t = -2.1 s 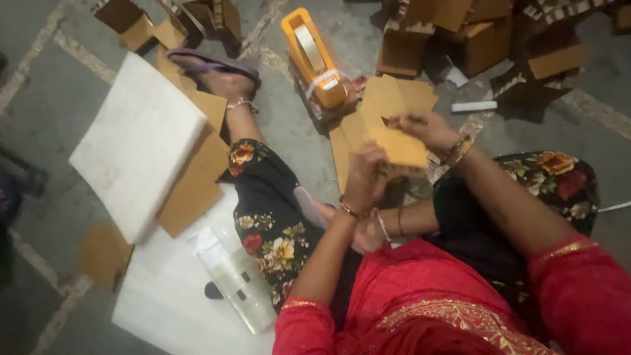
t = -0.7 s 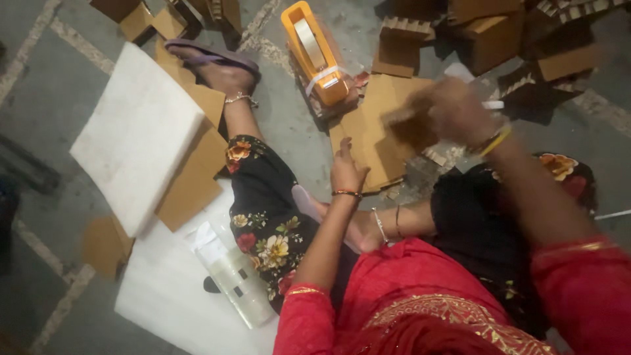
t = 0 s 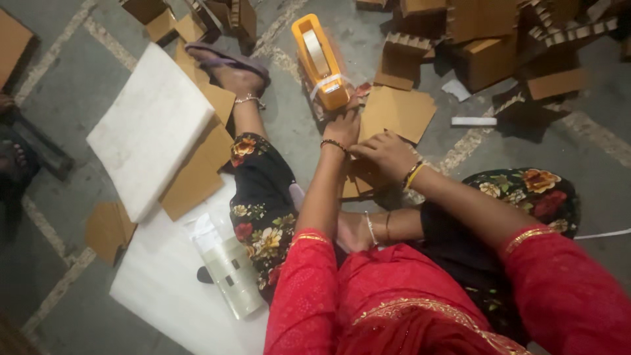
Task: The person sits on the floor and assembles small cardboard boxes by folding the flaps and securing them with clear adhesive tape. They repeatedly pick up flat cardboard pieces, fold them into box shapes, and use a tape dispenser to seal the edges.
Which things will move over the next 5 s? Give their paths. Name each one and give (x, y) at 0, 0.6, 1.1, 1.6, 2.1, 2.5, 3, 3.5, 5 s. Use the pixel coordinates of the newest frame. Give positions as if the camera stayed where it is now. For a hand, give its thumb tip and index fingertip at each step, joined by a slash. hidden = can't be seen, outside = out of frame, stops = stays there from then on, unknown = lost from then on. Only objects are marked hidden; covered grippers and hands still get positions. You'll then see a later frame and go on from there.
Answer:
folded honeycomb cardboard corner: (367, 173) (360, 174) (365, 172) (360, 158) (350, 162) (354, 158) (353, 156) (360, 169) (364, 144)
flat brown cardboard square: (398, 112) (398, 112) (398, 112) (392, 107) (369, 148) (359, 167) (358, 165) hidden hidden
left hand: (354, 127)/(355, 119) (355, 124)/(352, 119) (354, 159)/(353, 144) (344, 157)/(343, 141) (341, 155)/(340, 139) (337, 167)/(345, 144) (339, 161)/(341, 143) (340, 170)/(346, 151) (343, 145)/(345, 125)
right hand: (365, 167)/(351, 148) (365, 163)/(353, 147) (360, 171)/(349, 157) (399, 137)/(400, 111) (366, 179)/(385, 142) (344, 173)/(374, 145) (345, 172)/(367, 154) (367, 161)/(364, 145) (371, 142)/(378, 144)

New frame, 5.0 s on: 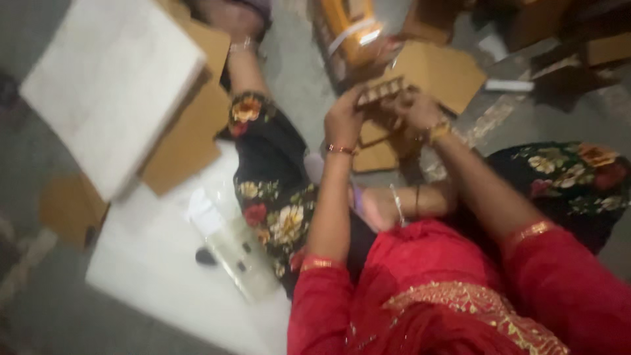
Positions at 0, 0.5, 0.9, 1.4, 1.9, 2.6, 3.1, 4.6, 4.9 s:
folded honeycomb cardboard corner: (381, 106) (385, 104) (406, 113) (359, 113) (376, 125) (389, 116) (393, 113) (374, 116) (371, 116)
left hand: (357, 108)/(364, 84) (358, 109)/(369, 80) (390, 128)/(398, 110) (348, 110)/(312, 104) (373, 135)/(354, 101) (368, 114)/(377, 95) (373, 112)/(382, 93) (361, 119)/(356, 87) (356, 112)/(354, 98)
right hand: (388, 105)/(395, 107) (374, 52)/(380, 49) (399, 97)/(398, 85) (375, 121)/(391, 80) (388, 121)/(382, 103) (390, 44)/(387, 55) (405, 106)/(417, 88) (386, 107)/(383, 94) (372, 29)/(374, 26)

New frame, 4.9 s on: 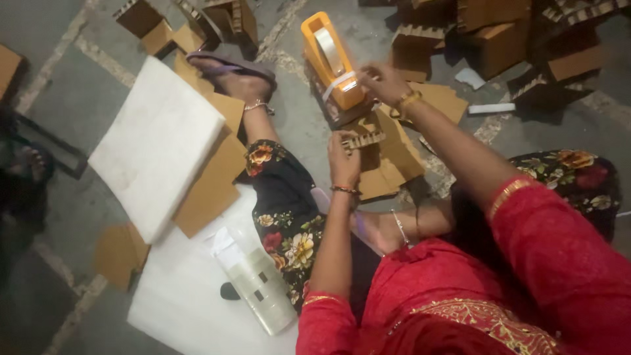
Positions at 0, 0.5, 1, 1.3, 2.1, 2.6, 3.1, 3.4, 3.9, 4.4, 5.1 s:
folded honeycomb cardboard corner: (366, 151) (375, 143) (375, 140) (375, 136) (463, 212) hidden hidden hidden hidden hidden hidden
folded honeycomb cardboard corner: (414, 51) (414, 51) (414, 51) (414, 51) (414, 51) (400, 54) (401, 128) (394, 161) (389, 158) (368, 150) (368, 148)
flat brown cardboard square: (436, 103) (436, 103) (436, 103) (436, 103) (436, 103) (436, 103) (436, 103) (436, 103) (436, 103) (404, 101) (374, 156)
left hand: (352, 149)/(349, 137) (362, 142)/(357, 130) (365, 143)/(357, 128) (364, 142)/(356, 128) (375, 159)/(378, 157) (375, 153)/(364, 141) (362, 151)/(353, 135) (344, 143)/(342, 134) (375, 154)/(373, 138) (352, 150)/(341, 139) (352, 154)/(349, 137)
right hand: (357, 79)/(360, 76) (388, 140)/(390, 147) (380, 120)/(382, 102) (361, 99)/(370, 97) (448, 177)/(441, 163) (416, 43)/(414, 26) (423, 105)/(422, 92) (402, 139)/(391, 133) (399, 141)/(392, 136) (410, 132)/(407, 103) (359, 167)/(378, 137)

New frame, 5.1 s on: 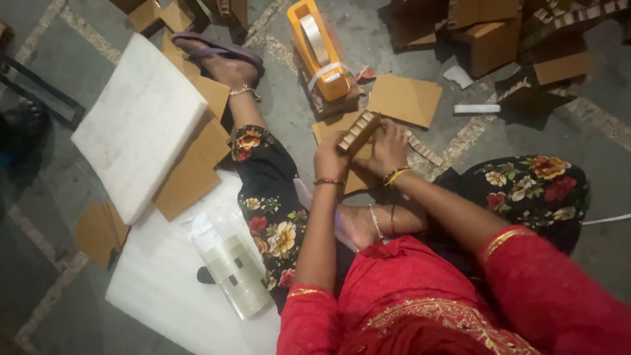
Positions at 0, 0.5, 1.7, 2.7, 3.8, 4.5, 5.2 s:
left hand: (346, 149)/(344, 131) (352, 146)/(345, 130) (340, 137)/(349, 118) (345, 143)/(348, 133) (342, 143)/(343, 124) (351, 144)/(351, 124) (346, 145)/(356, 131)
right hand: (352, 162)/(373, 133) (355, 157)/(369, 130) (384, 129)/(397, 122) (385, 108)/(381, 115) (334, 69)/(343, 66) (382, 138)/(388, 138) (362, 121)/(373, 119)

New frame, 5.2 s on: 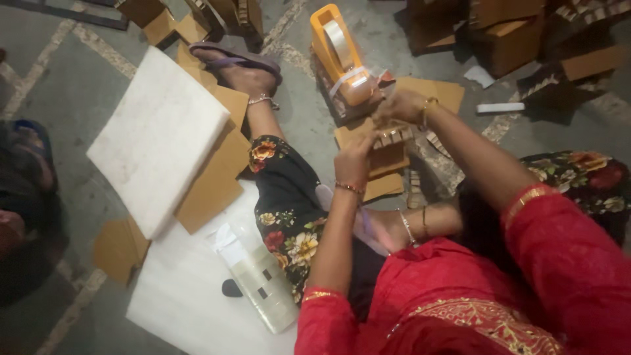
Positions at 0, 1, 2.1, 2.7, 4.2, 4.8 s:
folded honeycomb cardboard corner: (386, 148) (364, 145) (389, 135) (400, 144) hidden hidden
folded honeycomb cardboard corner: (550, 96) (550, 96) (550, 96) (550, 96) (501, 79) (468, 87)
left hand: (365, 147)/(375, 133) (344, 149)/(349, 129) (374, 140)/(374, 124) (393, 163)/(398, 156) (358, 151)/(329, 123) (344, 134)/(337, 123)
right hand: (378, 123)/(388, 120) (382, 129)/(375, 117) (389, 137)/(388, 111) (398, 129)/(396, 127) (536, 77)/(537, 52) (477, 78)/(486, 56)

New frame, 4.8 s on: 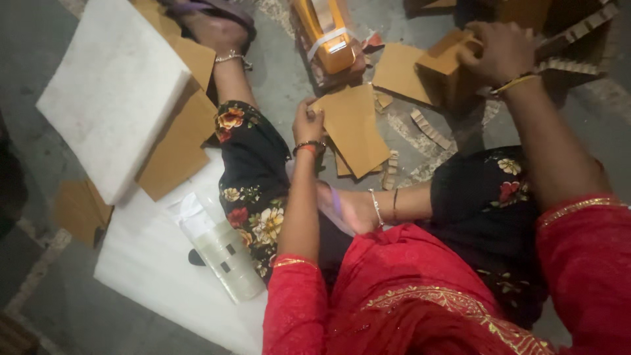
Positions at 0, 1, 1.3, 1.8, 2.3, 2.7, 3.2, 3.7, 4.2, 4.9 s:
folded honeycomb cardboard corner: (452, 67) (364, 128) (373, 128) (353, 122) (355, 160) (358, 139) (354, 132) (350, 134) (357, 133) (356, 125)
flat brown cardboard square: (402, 71) (402, 71) (402, 71) (402, 71) (402, 71) (392, 52) (391, 44) (362, 136) hidden hidden
left hand: (321, 112)/(314, 100) (323, 118)/(319, 99) (326, 116)/(321, 95) (331, 111)/(326, 93) (348, 152)/(344, 133) (340, 141)/(344, 120) (334, 136)/(340, 116) (345, 132)/(348, 113) (348, 133)/(343, 111) (340, 126)/(342, 112)
right hand: (462, 56)/(474, 32) (401, 134)/(380, 135) (382, 111)/(380, 74) (349, 146)/(345, 131) (343, 162)/(334, 141) (395, 86)/(412, 42) (398, 58)/(408, 38) (374, 143)/(379, 112) (363, 126)/(362, 104) (362, 120)/(359, 99)

